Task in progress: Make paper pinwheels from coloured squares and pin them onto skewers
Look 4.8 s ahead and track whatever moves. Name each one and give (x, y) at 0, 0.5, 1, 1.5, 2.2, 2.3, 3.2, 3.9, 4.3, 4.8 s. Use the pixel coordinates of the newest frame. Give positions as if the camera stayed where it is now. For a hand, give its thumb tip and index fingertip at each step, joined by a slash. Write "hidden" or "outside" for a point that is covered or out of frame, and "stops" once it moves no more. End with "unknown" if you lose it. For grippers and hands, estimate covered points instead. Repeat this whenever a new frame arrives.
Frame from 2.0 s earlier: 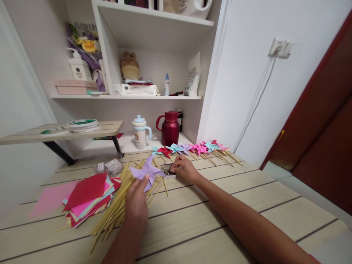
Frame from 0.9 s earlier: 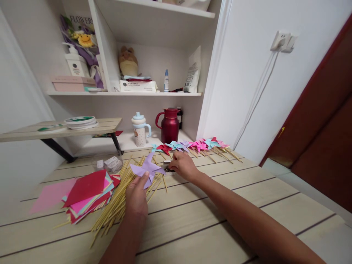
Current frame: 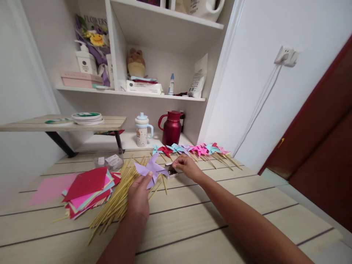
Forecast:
lilac paper pinwheel: (151, 169) (151, 169) (151, 168) (150, 168) (150, 168) (151, 168) (153, 168) (144, 169) stops
left hand: (153, 173)/(153, 170) (153, 173)/(153, 170) (152, 173)/(152, 170) (151, 172)/(151, 169) (151, 173)/(151, 169) (152, 173)/(151, 169) (154, 173)/(153, 169) (146, 174)/(145, 171) stops
right hand: (174, 165)/(172, 168) (172, 170)/(169, 171) (169, 169)/(167, 171) (170, 165)/(170, 161) (175, 168)/(173, 169) (173, 169)/(171, 169) (169, 165)/(170, 166) (170, 170)/(169, 171) (166, 169)/(165, 166) (175, 166)/(174, 170)

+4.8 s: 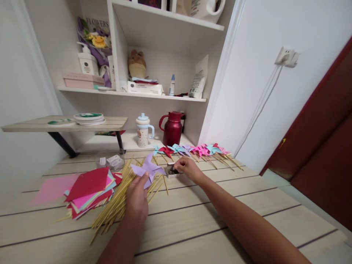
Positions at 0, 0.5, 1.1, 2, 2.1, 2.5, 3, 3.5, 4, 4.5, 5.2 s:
lilac paper pinwheel: (148, 169) (161, 172) (166, 169) (175, 177) (176, 177) stops
left hand: (150, 173)/(149, 171) (163, 177)/(162, 175) (169, 173)/(166, 173) (176, 180)/(175, 180) (176, 180)/(176, 179) (179, 184)/(179, 183) (178, 185)/(178, 184) (179, 183)/(176, 189) (179, 180)/(183, 179) (181, 185)/(178, 183) (178, 184)/(177, 187)
right hand: (176, 167)/(175, 171) (179, 187)/(179, 190) (189, 169)/(185, 171) (181, 189)/(178, 162) (181, 188)/(178, 164) (181, 187)/(182, 179) (180, 183)/(182, 182) (179, 182)/(178, 181) (180, 180)/(180, 180) (181, 180)/(182, 184) (180, 182)/(180, 182)

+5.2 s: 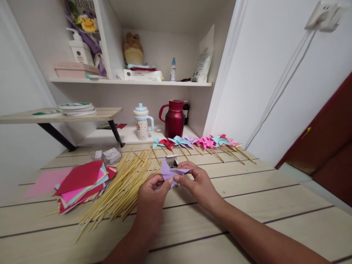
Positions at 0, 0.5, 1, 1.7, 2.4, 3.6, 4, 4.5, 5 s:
lilac paper pinwheel: (171, 175) (169, 174) (159, 168) (158, 168) (159, 169) (169, 173) stops
small metal thumbtack: hidden hidden (177, 186) (177, 185) (179, 179) (171, 182) stops
left hand: (173, 179)/(172, 182) (171, 178)/(172, 179) (159, 172)/(158, 174) (159, 172)/(158, 174) (160, 172)/(158, 172) (169, 178)/(169, 179) stops
right hand: (175, 176)/(175, 176) (173, 177)/(173, 177) (181, 172)/(182, 175) (178, 186)/(178, 185) (179, 179)/(178, 181) (174, 182)/(175, 184) stops

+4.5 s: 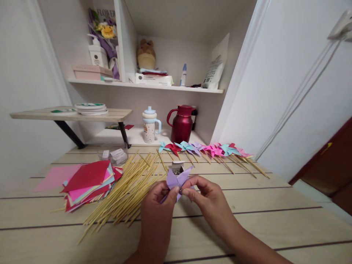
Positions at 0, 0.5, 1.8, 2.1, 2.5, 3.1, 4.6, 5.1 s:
lilac paper pinwheel: (178, 181) (178, 182) (180, 185) (182, 183) (184, 185) (189, 190) (199, 188) (205, 207)
left hand: (180, 187)/(180, 186) (180, 187)/(179, 184) (181, 188)/(178, 189) (178, 187)/(175, 186) (178, 187)/(175, 186) (176, 191)/(181, 193) (182, 190)/(182, 193) (181, 198)/(195, 203)
right hand: (183, 189)/(185, 191) (183, 189)/(184, 191) (183, 187)/(187, 188) (182, 186)/(195, 173) (183, 187)/(192, 161) (185, 189)/(190, 187) (192, 188)/(192, 184) (197, 197)/(201, 197)

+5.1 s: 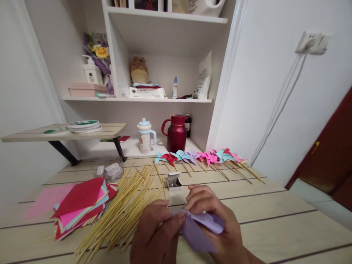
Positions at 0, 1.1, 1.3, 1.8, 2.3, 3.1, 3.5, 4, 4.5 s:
lilac paper pinwheel: (197, 226) (197, 231) (195, 232) (198, 231) (198, 227) (193, 221) (194, 211) (204, 190) (198, 205)
small metal thumbtack: hidden hidden hidden hidden hidden hidden hidden (198, 183) (191, 196)
left hand: (173, 218)/(187, 223) (174, 223)/(181, 221) (176, 222)/(181, 221) (174, 218)/(176, 214) (177, 220)/(185, 220) (168, 215)/(179, 213) (172, 211)/(180, 202) (127, 182)/(131, 176) (99, 189)/(105, 186)
right hand: (190, 215)/(193, 216) (193, 220)/(188, 218) (193, 224)/(186, 219) (198, 223)/(191, 219) (195, 219)/(190, 217) (190, 212)/(184, 212) (192, 205)/(186, 205) (204, 188)/(203, 188) (197, 200)/(196, 200)

